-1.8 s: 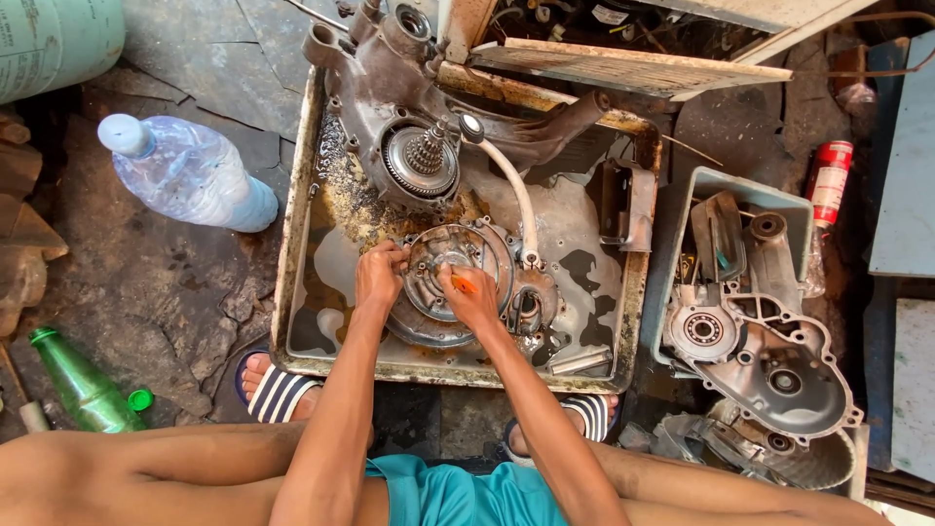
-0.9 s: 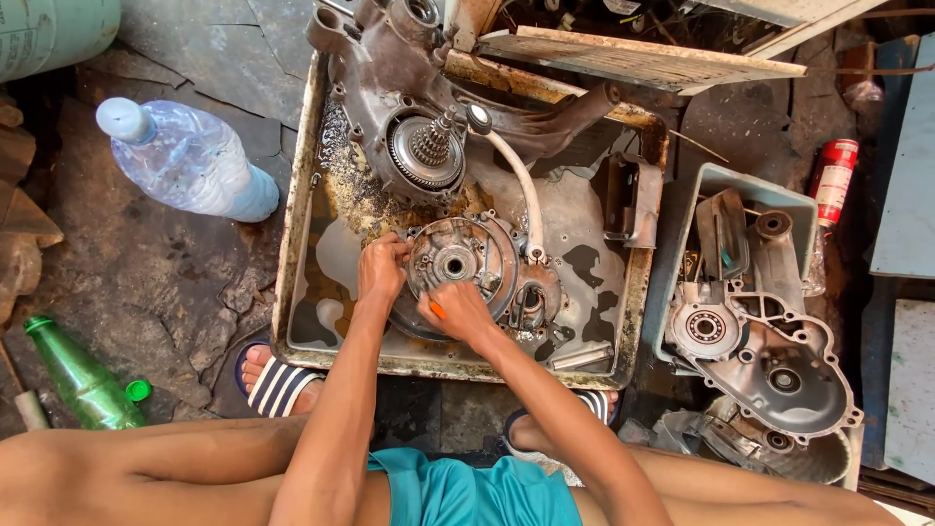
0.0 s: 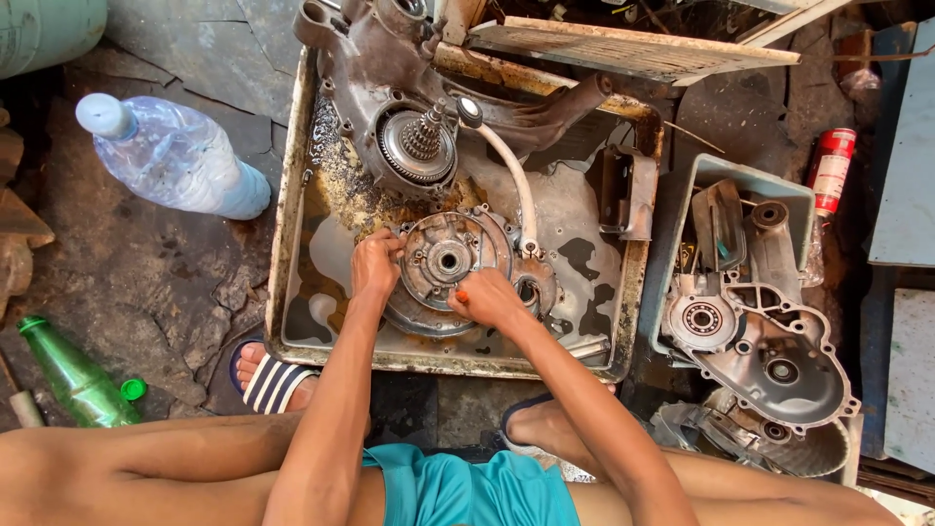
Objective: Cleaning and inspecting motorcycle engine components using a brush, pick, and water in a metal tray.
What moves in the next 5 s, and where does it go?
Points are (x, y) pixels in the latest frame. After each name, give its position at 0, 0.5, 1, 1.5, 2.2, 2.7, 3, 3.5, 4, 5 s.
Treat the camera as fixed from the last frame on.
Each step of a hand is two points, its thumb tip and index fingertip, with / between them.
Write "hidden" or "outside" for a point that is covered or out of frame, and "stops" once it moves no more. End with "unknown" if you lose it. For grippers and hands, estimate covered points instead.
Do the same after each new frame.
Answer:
orange-handled brush: (462, 295) (461, 289) (489, 278) (483, 287) (483, 264) (469, 271) (466, 273) (464, 264) (481, 252) (499, 267)
right hand: (452, 299)/(475, 307) (447, 294)/(469, 312) (472, 266)/(483, 288) (474, 271)/(486, 287) (474, 254)/(485, 271) (455, 253)/(467, 263) (452, 252)/(463, 267) (456, 243)/(465, 258) (471, 240)/(484, 256) (494, 265)/(508, 280)

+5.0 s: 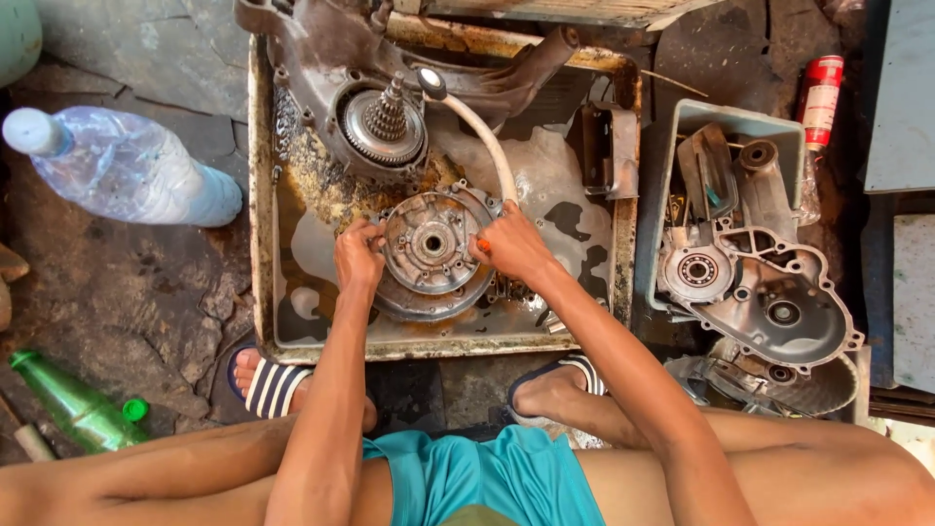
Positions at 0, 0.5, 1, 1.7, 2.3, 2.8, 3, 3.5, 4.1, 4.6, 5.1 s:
orange-handled brush: (482, 244) (479, 240) (487, 221) (464, 297) (458, 321) (471, 238) (462, 237) (452, 321) (479, 266) (429, 324) (431, 312)
right hand: (477, 243)/(494, 256) (470, 219)/(483, 225) (479, 210)/(491, 226) (455, 297)/(471, 304) (471, 293)/(477, 298) (474, 247)/(492, 244) (471, 217)/(482, 223) (448, 315)/(462, 321) (489, 240)/(493, 242) (418, 318)/(435, 330) (413, 314)/(437, 326)

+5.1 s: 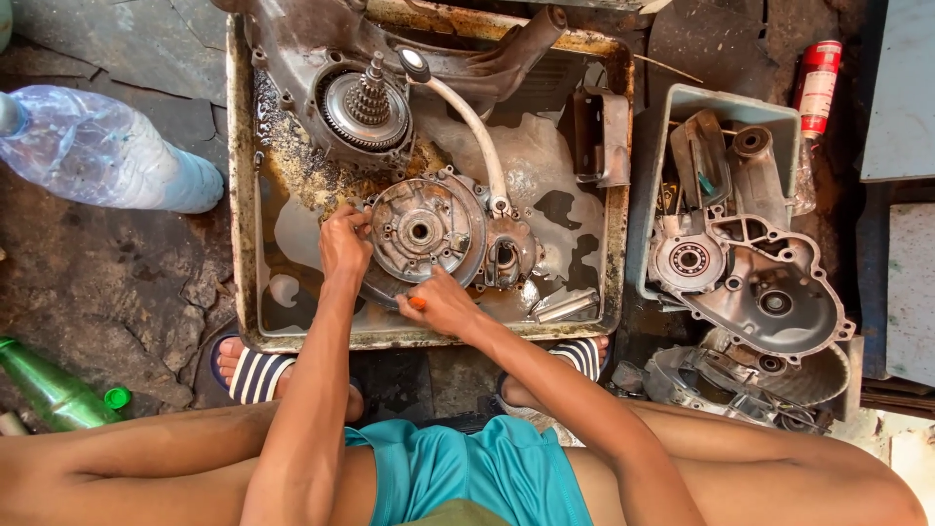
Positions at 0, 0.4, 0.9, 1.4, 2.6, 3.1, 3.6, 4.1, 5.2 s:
orange-handled brush: (416, 302) (390, 289) (360, 273) (353, 248) (347, 240) (363, 255) (349, 257) (337, 260) (357, 250)
left hand: (368, 225)/(374, 221) (366, 224)/(375, 220) (317, 236)/(318, 226) (329, 260)/(330, 248) (331, 262)/(330, 255) stops
right hand: (397, 304)/(423, 318) (376, 294)/(401, 307) (347, 289)/(377, 291) (327, 243)/(357, 256) (322, 242)/(359, 256) (348, 239)/(367, 246) (352, 240)/(364, 244) (334, 257)/(360, 264) (340, 260)/(368, 275)

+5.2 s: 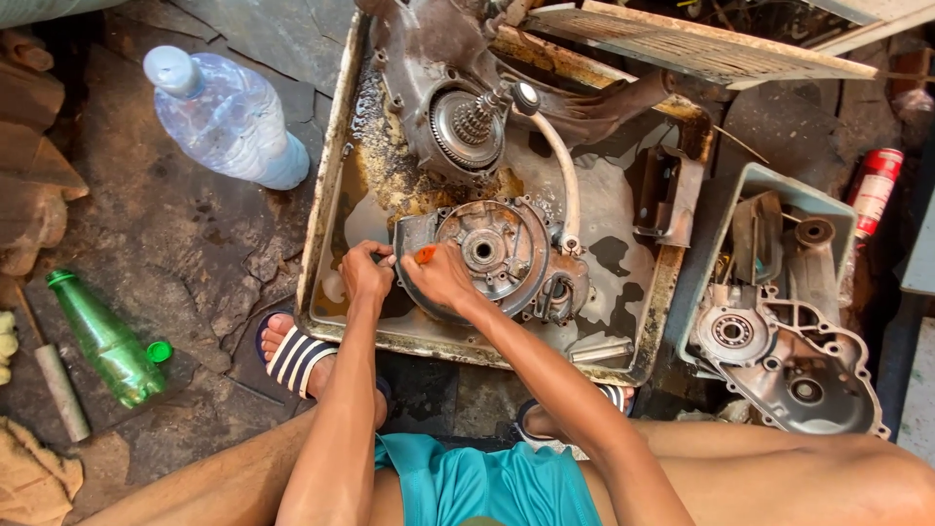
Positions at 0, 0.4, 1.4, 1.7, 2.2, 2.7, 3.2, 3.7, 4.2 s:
orange-handled brush: (425, 254) (415, 275) (437, 299) (425, 308) (438, 317) (466, 300) (457, 287) (459, 288) (459, 322)
right hand: (408, 261)/(430, 280) (409, 294)/(435, 296) (425, 277)/(441, 273) (423, 289)/(434, 287) (425, 313)/(434, 292) (436, 291)/(437, 309) (429, 276)/(445, 312) (426, 278)/(447, 315) (440, 316)/(456, 328)

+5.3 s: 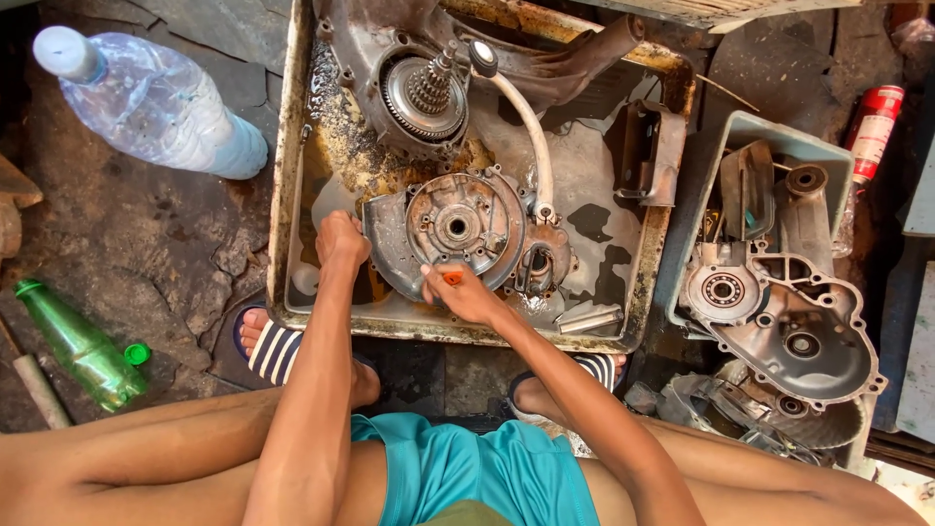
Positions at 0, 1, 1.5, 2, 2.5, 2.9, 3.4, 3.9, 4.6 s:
orange-handled brush: (450, 278) (478, 287) (456, 298) (461, 290) (470, 279) (468, 264) (469, 270) (488, 277) (481, 288)
right hand: (422, 270)/(438, 302) (457, 283)/(468, 308) (435, 291)/(453, 306) (436, 281)/(441, 304) (445, 271)/(457, 303) (445, 258)/(463, 294) (452, 270)/(466, 298) (461, 269)/(475, 298) (457, 280)/(474, 300)

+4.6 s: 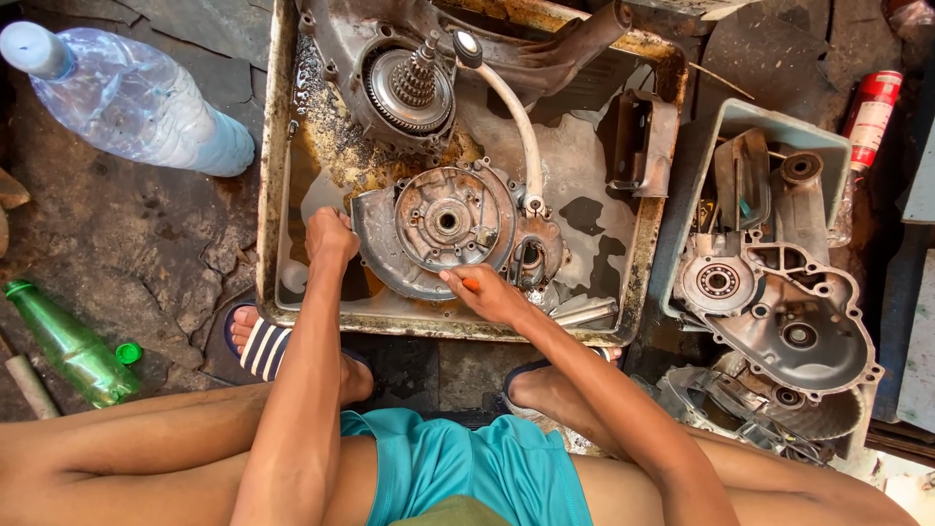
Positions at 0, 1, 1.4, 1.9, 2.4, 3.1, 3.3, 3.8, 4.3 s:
orange-handled brush: (469, 283) (468, 325) (489, 278) (440, 234) (446, 245) (462, 238) (466, 223) (487, 233) (491, 273)
right hand: (445, 276)/(462, 296) (443, 321)/(460, 326) (461, 271)/(469, 290) (404, 222)/(407, 249) (430, 250)/(446, 276) (440, 237)/(451, 273) (450, 228)/(475, 256) (467, 228)/(483, 249) (470, 254)/(480, 253)

